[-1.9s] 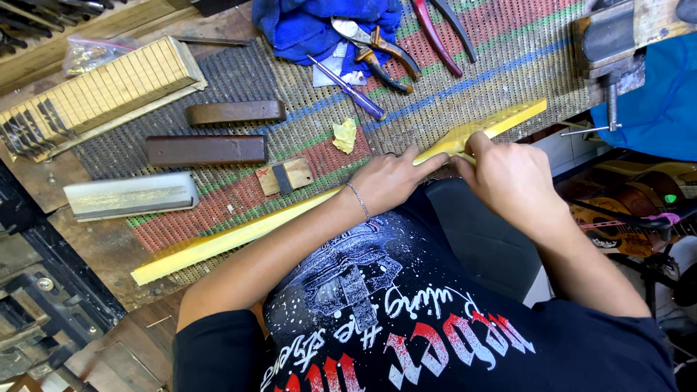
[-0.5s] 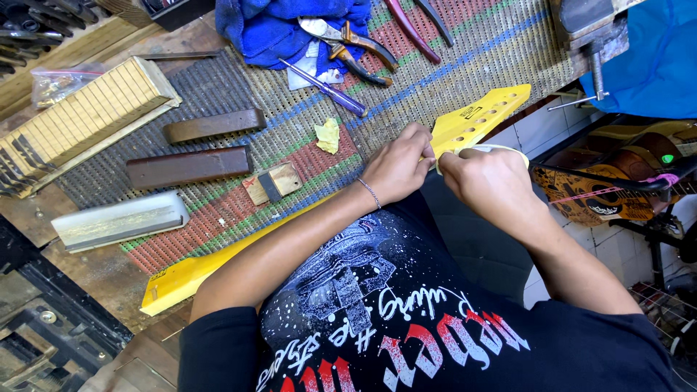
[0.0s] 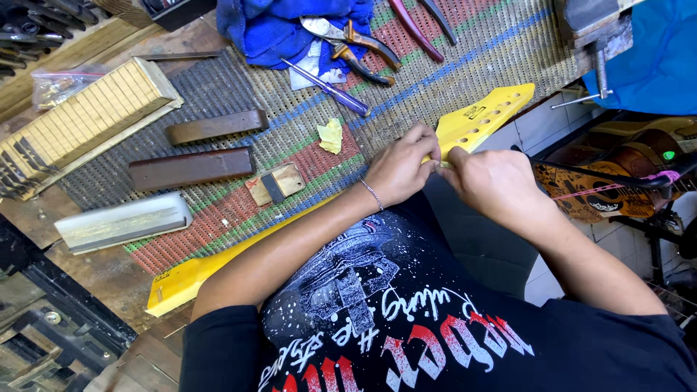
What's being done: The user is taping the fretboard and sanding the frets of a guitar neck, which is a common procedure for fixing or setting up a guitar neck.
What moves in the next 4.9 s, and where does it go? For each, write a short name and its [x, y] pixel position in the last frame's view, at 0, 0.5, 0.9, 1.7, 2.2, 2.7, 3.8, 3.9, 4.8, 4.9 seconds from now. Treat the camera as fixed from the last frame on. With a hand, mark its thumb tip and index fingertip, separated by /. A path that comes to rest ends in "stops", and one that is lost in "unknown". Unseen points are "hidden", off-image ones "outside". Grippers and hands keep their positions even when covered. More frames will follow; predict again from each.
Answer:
yellow guitar neck: [335, 197] [333, 195] [337, 198] [346, 196] [350, 197] [349, 191] [341, 176] [338, 177] [321, 186] [314, 190]
roll of yellow masking tape: [487, 172] [484, 157] [476, 160] [501, 168] [494, 167] [487, 154] [477, 139] [475, 142] outside [489, 1]
left hand: [436, 162]/[434, 161] [432, 157]/[433, 157] [435, 157]/[431, 154] [448, 157]/[438, 136] [433, 143]/[442, 122] [441, 136]/[431, 126] [379, 157]/[375, 167] [377, 150]/[375, 158] [292, 206]/[297, 191] [276, 214]/[277, 203]
right hand: [453, 170]/[459, 166] [448, 163]/[448, 160] [455, 164]/[458, 165] [478, 157]/[491, 158] [473, 149]/[487, 155] [467, 135]/[477, 141] [455, 116]/[462, 120] [451, 121]/[459, 125] outside [467, 10]/outside

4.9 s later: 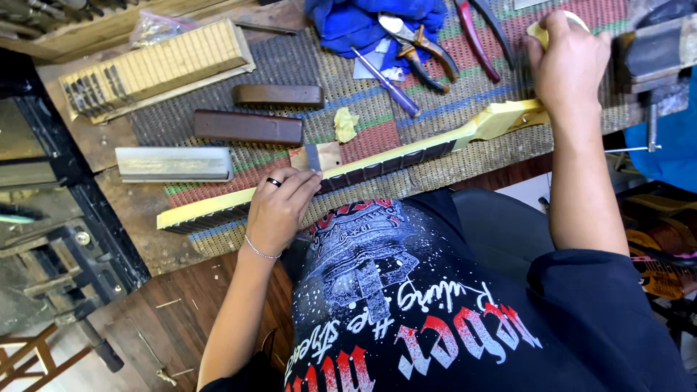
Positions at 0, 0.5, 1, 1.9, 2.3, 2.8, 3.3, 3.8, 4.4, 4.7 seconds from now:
yellow guitar neck: [355, 172] [357, 173] [345, 185] [348, 190] [350, 191] [354, 188] [354, 189] [353, 188] [345, 190] [343, 191]
roll of yellow masking tape: [558, 36] [554, 51] hidden hidden hidden hidden hidden hidden hidden hidden
left hand: [314, 186]/[318, 175] [268, 206]/[262, 196] [268, 214]/[262, 199] [244, 227]/[244, 212] [253, 220]/[255, 199] [289, 226]/[274, 194] [235, 217]/[207, 194] [219, 220]/[198, 196] [157, 230]/[160, 216] [156, 241]/[154, 236]
right hand: [535, 41]/[548, 30] [528, 47]/[533, 33] unknown

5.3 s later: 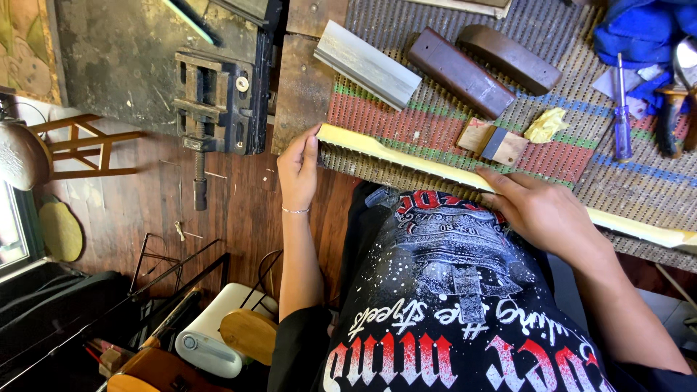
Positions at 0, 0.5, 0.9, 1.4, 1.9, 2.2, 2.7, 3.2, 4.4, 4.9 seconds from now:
yellow guitar neck: [510, 194] [508, 200] [518, 194] [527, 187] [523, 184] [524, 190] [530, 198] [525, 192] [510, 178] [509, 175]
left hand: [313, 138]/[319, 123] [312, 139]/[327, 131] [322, 139]/[331, 132] [333, 152]/[321, 123] [335, 151]/[327, 135] [332, 152]/[321, 141] [330, 155]/[322, 142] [323, 157]/[318, 144] [322, 140]/[319, 128] [325, 140]/[315, 126]
right hand: [489, 200]/[482, 167] [483, 210]/[476, 181] [480, 221]/[484, 179] [482, 194]/[487, 172] [490, 185]/[495, 171] [498, 190]/[501, 172] [532, 201]/[535, 174] outside outside outside

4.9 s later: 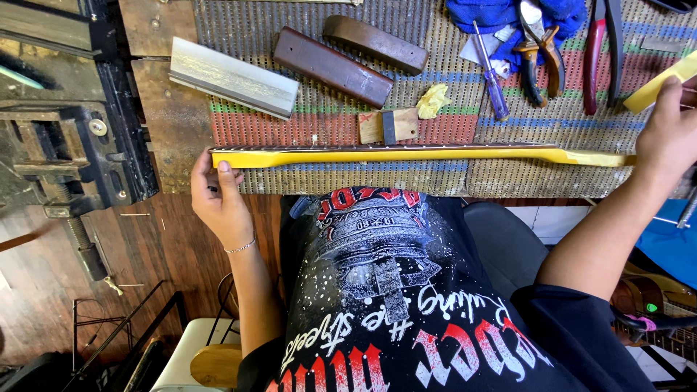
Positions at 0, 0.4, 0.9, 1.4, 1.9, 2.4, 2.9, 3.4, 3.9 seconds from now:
yellow guitar neck: [419, 152] [450, 151] stops
roll of yellow masking tape: [664, 85] [548, 121] [331, 187] [321, 200] [299, 253] [256, 234] [216, 200] [216, 191] [214, 189]
left hand: [220, 166]/[206, 151] [179, 190]/[209, 197] [346, 246]/[320, 199] [340, 239]/[331, 222] [304, 309]/[288, 282] [265, 267]/[234, 258] [224, 208]/[201, 204] [221, 200]/[206, 186] [222, 198]/[208, 185]

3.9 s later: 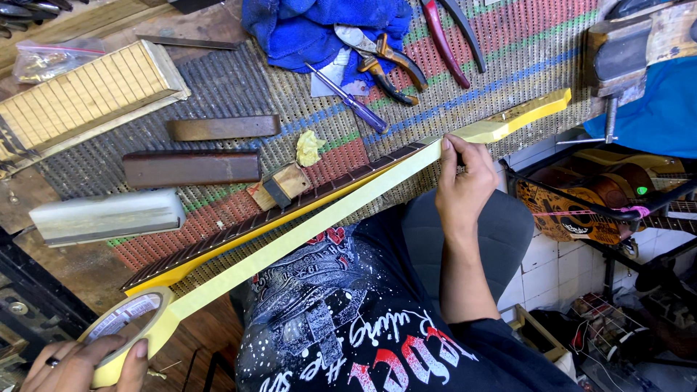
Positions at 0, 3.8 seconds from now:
yellow guitar neck: [351, 185] [337, 192]
roll of yellow masking tape: [126, 335] [88, 322]
left hand: [139, 338]/[120, 334] [111, 296]/[116, 291]

